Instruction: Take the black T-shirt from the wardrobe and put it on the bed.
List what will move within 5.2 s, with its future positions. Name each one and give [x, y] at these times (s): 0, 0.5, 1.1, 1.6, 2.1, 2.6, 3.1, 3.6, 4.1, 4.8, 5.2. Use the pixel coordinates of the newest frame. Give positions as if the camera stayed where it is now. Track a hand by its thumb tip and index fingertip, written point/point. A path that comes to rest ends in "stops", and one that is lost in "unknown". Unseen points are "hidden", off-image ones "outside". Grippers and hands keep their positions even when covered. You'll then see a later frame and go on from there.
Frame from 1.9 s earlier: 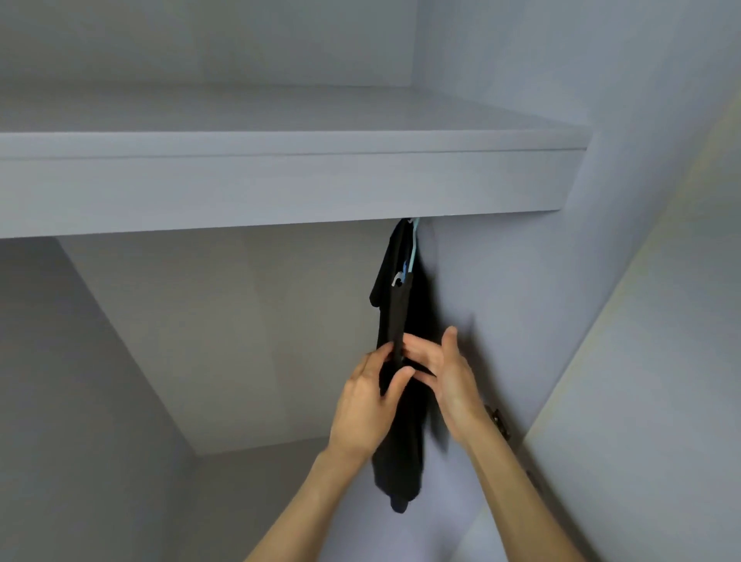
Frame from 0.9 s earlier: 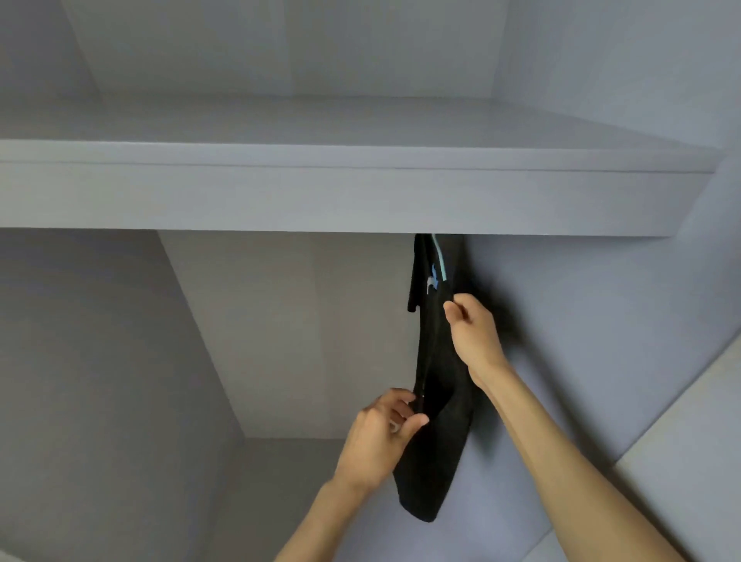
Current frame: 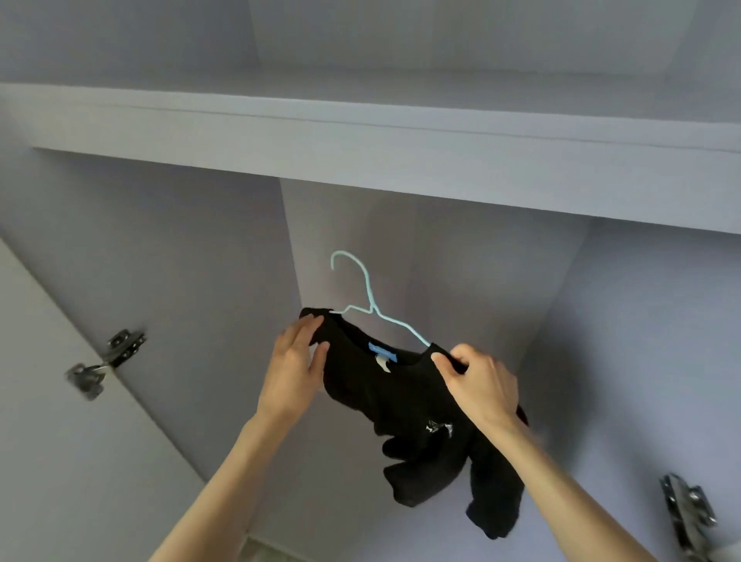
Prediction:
black T-shirt on a light blue hanger: [415, 411] [257, 561] outside outside hidden hidden hidden hidden hidden hidden hidden
left hand: [322, 343]/[320, 315] [141, 473]/[146, 475] outside unknown
right hand: [439, 348]/[451, 360] [297, 407]/[329, 414] outside outside unknown

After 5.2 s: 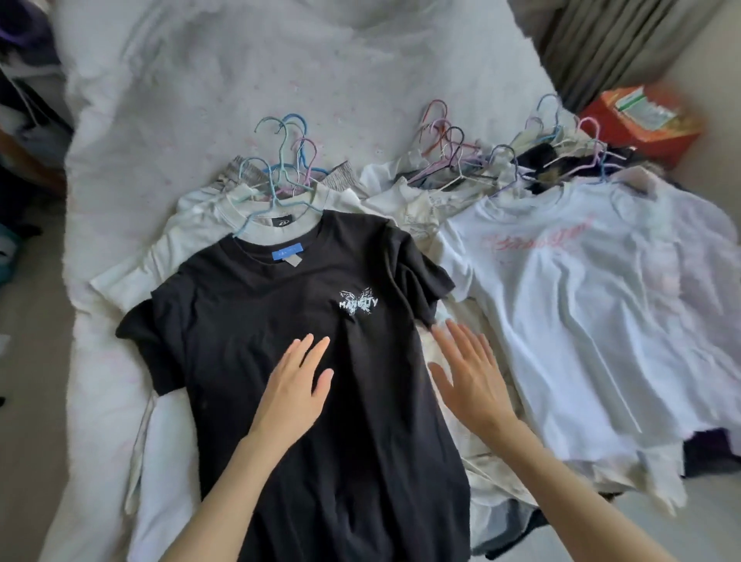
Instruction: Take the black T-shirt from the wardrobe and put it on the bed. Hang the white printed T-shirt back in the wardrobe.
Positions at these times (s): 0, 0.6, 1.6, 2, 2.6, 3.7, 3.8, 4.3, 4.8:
white T-shirt with pink lettering on a purple hanger: [562, 319] [562, 319] [562, 319] [545, 302] outside hidden hidden hidden hidden
left hand: [330, 366]/[323, 330] [668, 456]/[616, 414] [475, 221]/[470, 204] [492, 201]/[479, 215] outside unknown
right hand: [434, 361]/[436, 329] outside [593, 192]/[589, 173] [593, 184]/[596, 192] outside unknown

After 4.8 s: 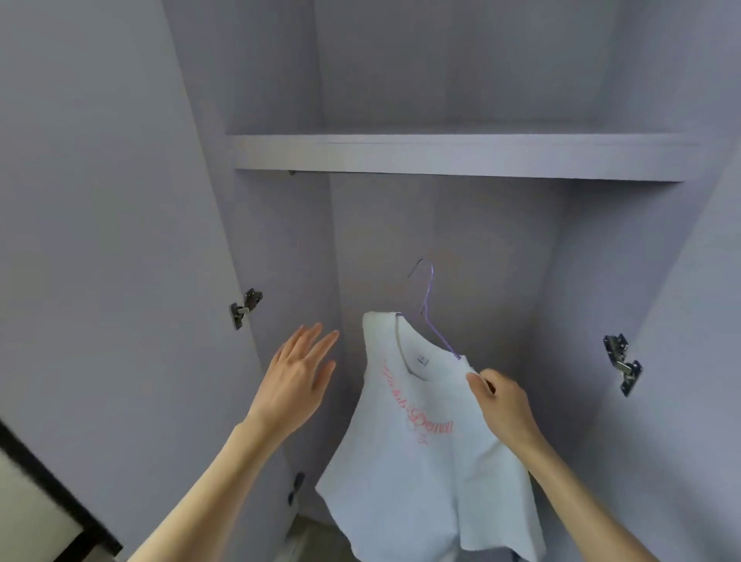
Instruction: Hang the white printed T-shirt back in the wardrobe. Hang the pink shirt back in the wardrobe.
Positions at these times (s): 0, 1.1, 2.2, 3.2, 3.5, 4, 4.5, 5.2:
white T-shirt with pink lettering on a purple hanger: [417, 463] [566, 307] [580, 290] stops
left hand: [329, 357]/[333, 327] [490, 168]/[496, 132] [425, 302]/[428, 277] unknown
right hand: [471, 376]/[493, 396] [601, 248]/[606, 248] [478, 299]/[481, 289] outside unknown

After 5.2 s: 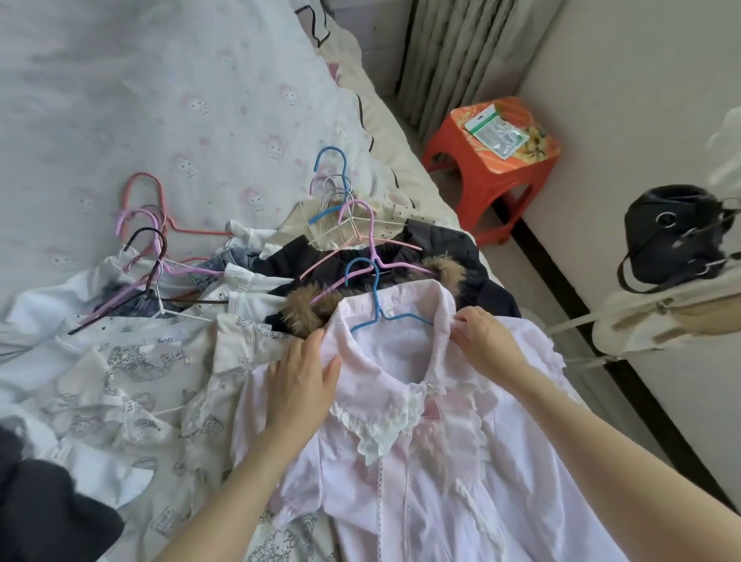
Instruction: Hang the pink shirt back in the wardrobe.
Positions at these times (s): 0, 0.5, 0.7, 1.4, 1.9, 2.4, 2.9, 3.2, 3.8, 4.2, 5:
pink collared shirt on a blue hanger: [434, 469] [547, 547] outside hidden hidden hidden hidden hidden hidden hidden hidden
left hand: [335, 364]/[319, 337] [497, 382]/[453, 368] outside unknown
right hand: [453, 324]/[463, 331] [716, 425]/[723, 443] outside unknown

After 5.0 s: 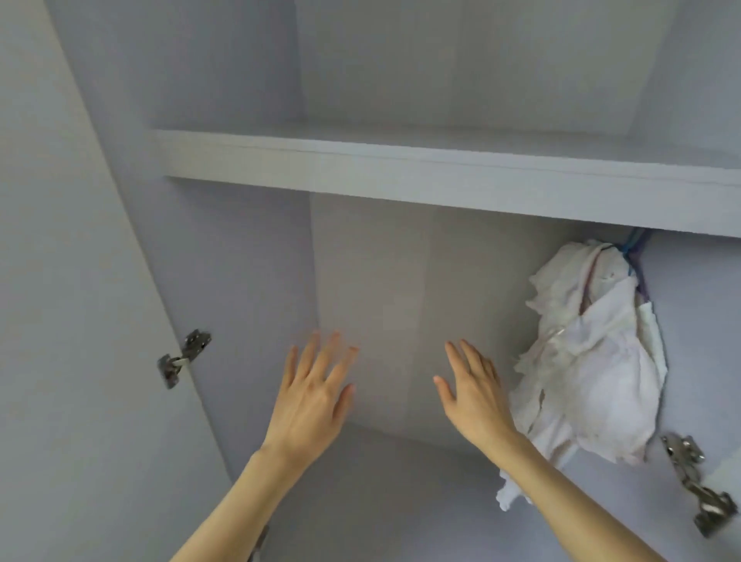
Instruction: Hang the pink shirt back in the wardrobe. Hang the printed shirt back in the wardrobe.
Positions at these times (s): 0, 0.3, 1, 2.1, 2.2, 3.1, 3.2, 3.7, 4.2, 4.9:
left hand: [348, 385]/[352, 349] [159, 546]/[158, 490] unknown
right hand: [438, 377]/[448, 357] [234, 489]/[241, 451] unknown

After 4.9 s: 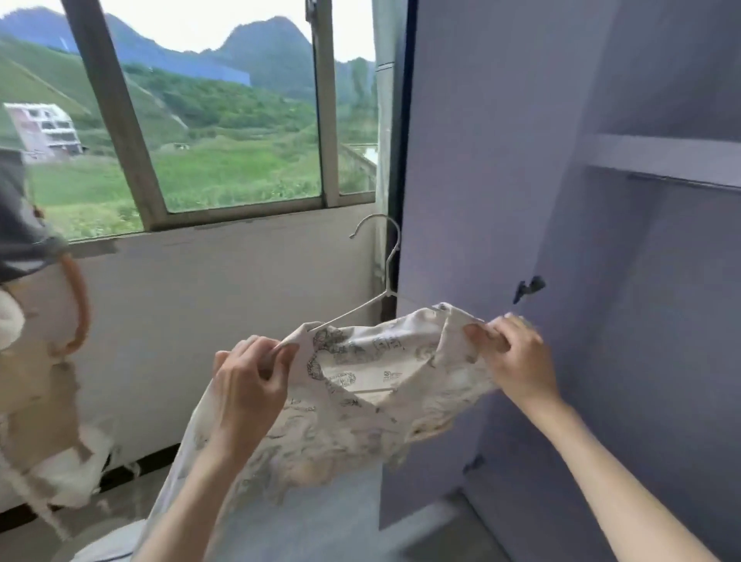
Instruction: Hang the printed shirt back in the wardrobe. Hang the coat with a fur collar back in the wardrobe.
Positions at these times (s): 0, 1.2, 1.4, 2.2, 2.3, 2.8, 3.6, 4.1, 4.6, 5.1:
cream patterned shirt on a white hanger: [347, 417] [659, 437] outside outside outside outside outside outside hidden hidden
left hand: [291, 341]/[285, 366] [662, 288]/[683, 274] outside outside outside outside [543, 378]/[536, 353] [427, 407]/[417, 378] outside outside
right hand: [472, 322]/[489, 352] outside outside outside outside outside [608, 365]/[614, 351] [459, 395]/[458, 370] [248, 554]/[227, 521] outside

